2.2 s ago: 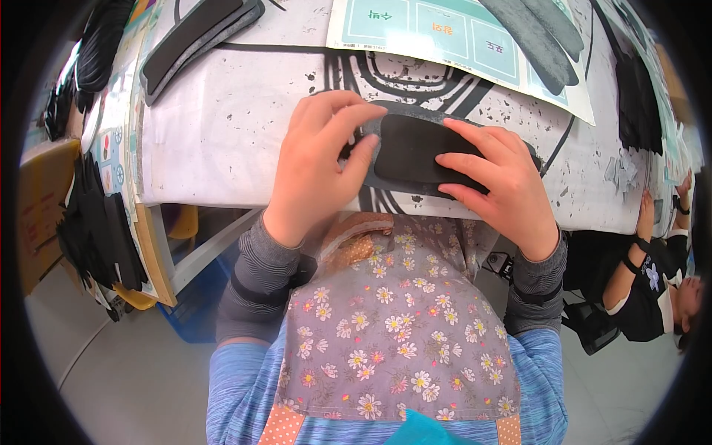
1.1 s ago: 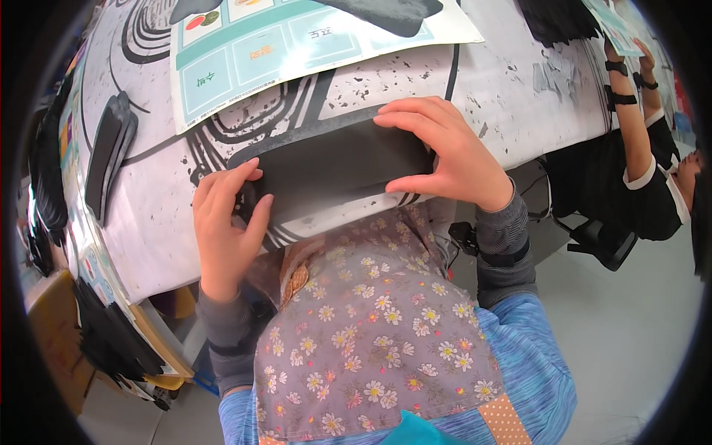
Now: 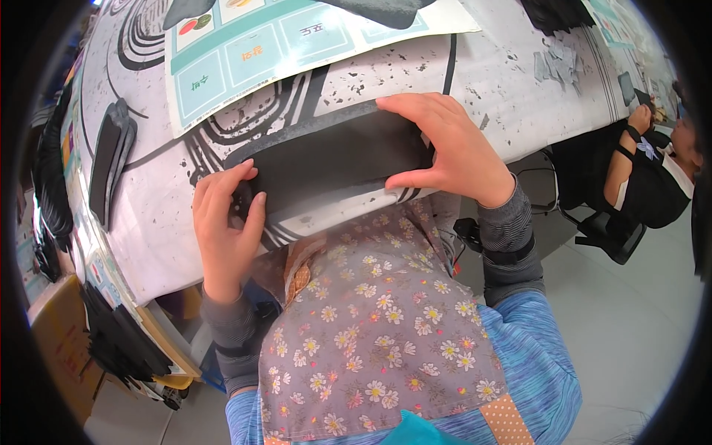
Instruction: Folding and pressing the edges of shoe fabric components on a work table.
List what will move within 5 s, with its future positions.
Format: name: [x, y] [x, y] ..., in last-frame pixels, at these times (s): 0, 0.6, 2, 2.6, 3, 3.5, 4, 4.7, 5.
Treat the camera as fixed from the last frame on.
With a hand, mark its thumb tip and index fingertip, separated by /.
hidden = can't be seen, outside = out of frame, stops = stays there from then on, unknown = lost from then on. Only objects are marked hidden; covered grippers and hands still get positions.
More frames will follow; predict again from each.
black fabric insert: [334, 162] [328, 157] [291, 155] [276, 165] [290, 154] [274, 185] [269, 192] [270, 186] [292, 209]
grey glued fabric panel: [332, 159] [329, 157] [291, 155] [287, 159] [278, 161] [269, 187] [268, 190] [267, 185] [284, 212]
left hand: [253, 198]/[248, 162] [248, 197]/[244, 164] [223, 200]/[191, 159] [245, 213]/[203, 184] [351, 181]/[309, 111] [306, 219]/[259, 157] [281, 240]/[214, 187] [298, 229]/[236, 172] [295, 245]/[260, 209]
right hand: [392, 179]/[382, 105] [415, 147]/[407, 103] [380, 137]/[373, 102] [394, 131]/[384, 100] [391, 129]/[381, 99] [295, 201]/[268, 148] [293, 236]/[285, 150] [302, 231]/[294, 143] [345, 224]/[336, 154]

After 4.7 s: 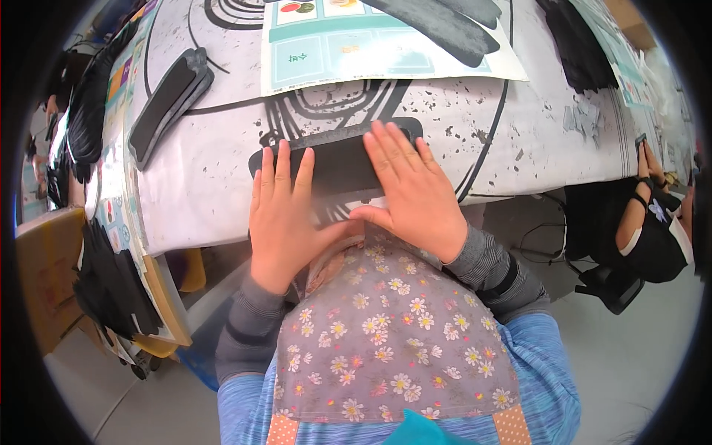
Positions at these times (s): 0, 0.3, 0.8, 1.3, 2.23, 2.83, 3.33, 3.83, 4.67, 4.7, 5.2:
black fabric insert: [339, 166] [354, 192] [145, 144] [169, 98] [165, 107] stops
grey glued fabric panel: [339, 164] [353, 190] [144, 144] [170, 99] [169, 110] stops
grey glued fabric panel: [434, 24] [434, 24] [434, 24] [434, 24] [434, 24] [415, 14] outside [305, 112] [340, 163] stops
left hand: [344, 217]/[304, 148] [336, 232]/[316, 188] [129, 196]/[128, 176] [152, 160]/[150, 130] [382, 212]/[398, 185] [415, 46]/[418, 45] outside [327, 188]/[332, 180] [166, 232]/[142, 227] [156, 249]/[133, 248] [143, 304]/[122, 303]
right hand: [351, 217]/[366, 136] [389, 222]/[399, 156] [220, 109]/[206, 107] [242, 65]/[218, 67] [483, 52]/[488, 57] [477, 44]/[475, 44] [477, 42]/[472, 41] [458, 80]/[470, 94] [471, 132]/[466, 134] [475, 130]/[469, 132] [476, 137]/[473, 134]

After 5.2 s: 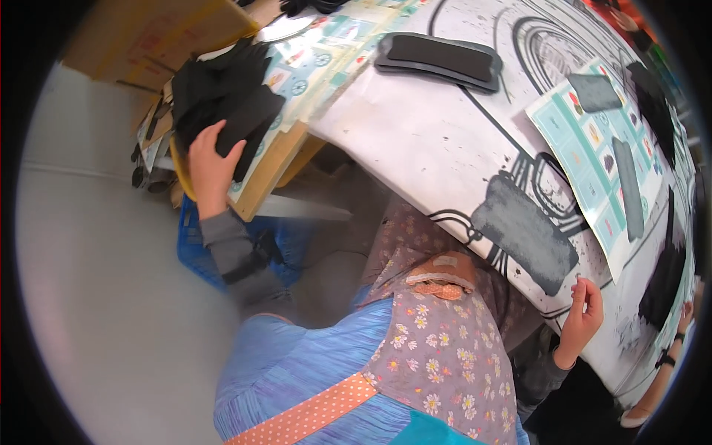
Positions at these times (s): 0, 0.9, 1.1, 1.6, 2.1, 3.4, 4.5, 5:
black fabric insert: [439, 56] [516, 236] [520, 234] [513, 232] [512, 232] [488, 236] [472, 226] [478, 224]
grey glued fabric panel: [525, 234] [525, 234] [525, 234] [521, 221] [521, 219] [538, 237] stops
black fabric insert: [247, 120] [527, 234] [527, 232] [519, 227] [518, 226] [526, 240] [521, 238] [517, 237]
left hand: [239, 144]/[222, 122] [492, 241]/[514, 187] [468, 185]/[489, 158] [469, 186]/[494, 172] [470, 190]/[494, 175] [465, 202]/[497, 164] [460, 196]/[494, 164] [461, 198]/[481, 190]
right hand: [581, 285]/[579, 282] [526, 273]/[538, 256] [534, 265]/[540, 243] [528, 259]/[532, 238] [526, 258]/[530, 237] [532, 275]/[564, 236] [539, 287]/[571, 254] [540, 286]/[561, 260]

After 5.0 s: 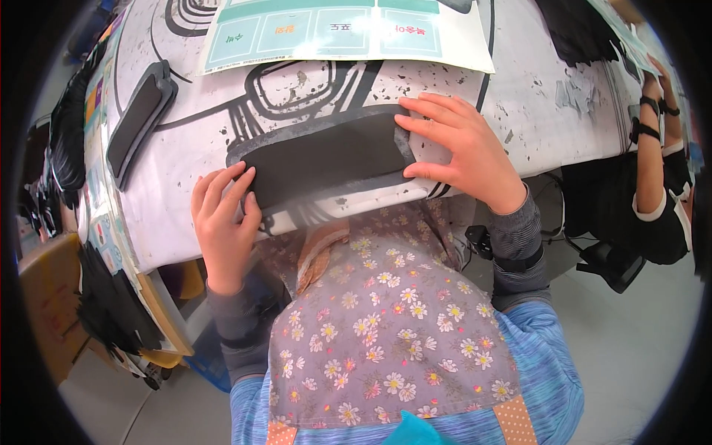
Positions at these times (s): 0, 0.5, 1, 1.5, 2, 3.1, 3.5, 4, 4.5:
black fabric insert: [325, 162] [326, 159] [148, 178] [249, 269] [293, 211] [290, 165] [288, 164] [292, 162] [319, 165]
grey glued fabric panel: [323, 159] [326, 155] [313, 147] [302, 148] [302, 148] [292, 155] [290, 156] [294, 155] [316, 159]
black fabric insert: [325, 162] [326, 159] [148, 178] [249, 269] [293, 211] [290, 165] [288, 164] [292, 162] [319, 165]
left hand: [248, 197]/[249, 174] [266, 199]/[249, 173] [183, 187]/[180, 175] [202, 228]/[182, 208] [272, 231]/[275, 212] [241, 198]/[246, 183] [241, 196]/[243, 179] [247, 201]/[255, 179] [238, 206]/[250, 181]
right hand: [412, 168]/[403, 121] [409, 170]/[402, 121] [413, 169]/[403, 120] [460, 150]/[450, 110] [341, 245]/[314, 193] [333, 179]/[300, 155] [329, 179]/[302, 156] [330, 181]/[305, 157] [383, 185]/[363, 138]

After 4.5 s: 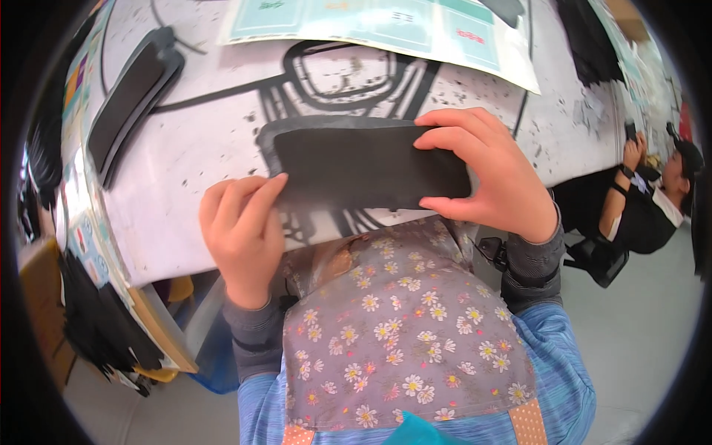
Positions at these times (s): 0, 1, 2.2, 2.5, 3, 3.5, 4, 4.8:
black fabric insert: [369, 167] [373, 171] [363, 166] [359, 171] [346, 175] [352, 167] [351, 164] [358, 167]
black fabric insert: [369, 167] [373, 171] [364, 165] [359, 171] [346, 175] [352, 167] [351, 164] [358, 167]
left hand: [259, 208]/[278, 179] [250, 206]/[269, 178] [266, 189]/[260, 160] [269, 190]/[270, 157] [266, 189]/[281, 139] [265, 189]/[277, 137] [266, 189]/[277, 139] [329, 197]/[302, 126]
right hand: [434, 193]/[425, 143] [436, 202]/[434, 153] [310, 203]/[276, 141] [308, 186]/[274, 143] [333, 148]/[319, 133] [312, 168]/[305, 155] [314, 170]/[296, 145] [337, 214]/[330, 137]

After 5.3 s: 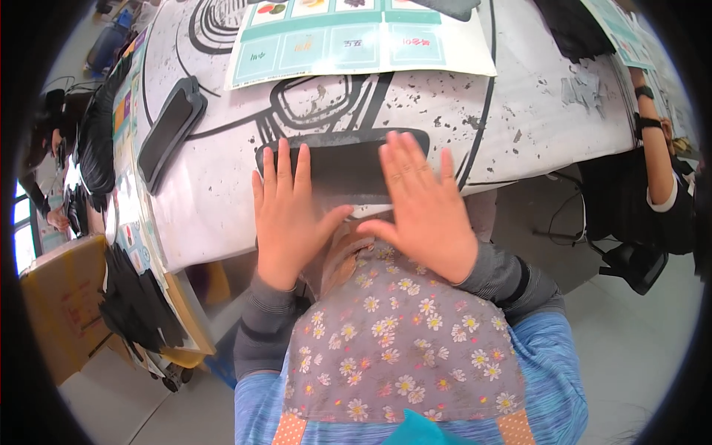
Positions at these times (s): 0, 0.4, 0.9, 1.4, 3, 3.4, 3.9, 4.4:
black fabric insert: [345, 169] [333, 168] [347, 164] [366, 208] [152, 139] stops
grey glued fabric panel: [345, 167] [335, 166] [347, 162] [367, 208] [155, 140] stops
black fabric insert: [345, 169] [333, 168] [347, 164] [366, 208] [152, 139] stops
grey glued fabric panel: [451, 7] [451, 7] [451, 7] [451, 7] outside outside [261, 128] [343, 168]
left hand: [348, 204]/[298, 146] [317, 207]/[272, 155] [359, 209]/[310, 146] [324, 242]/[314, 211] [278, 216]/[277, 184] [288, 220]/[286, 203] [261, 248]/[260, 240] [286, 225]/[283, 215]
right hand: [362, 229]/[378, 149] [343, 233]/[354, 150] [383, 219]/[383, 147] [440, 224]/[409, 203] outside/[479, 6] outside [391, 15]/[384, 29] [438, 109]/[441, 104]

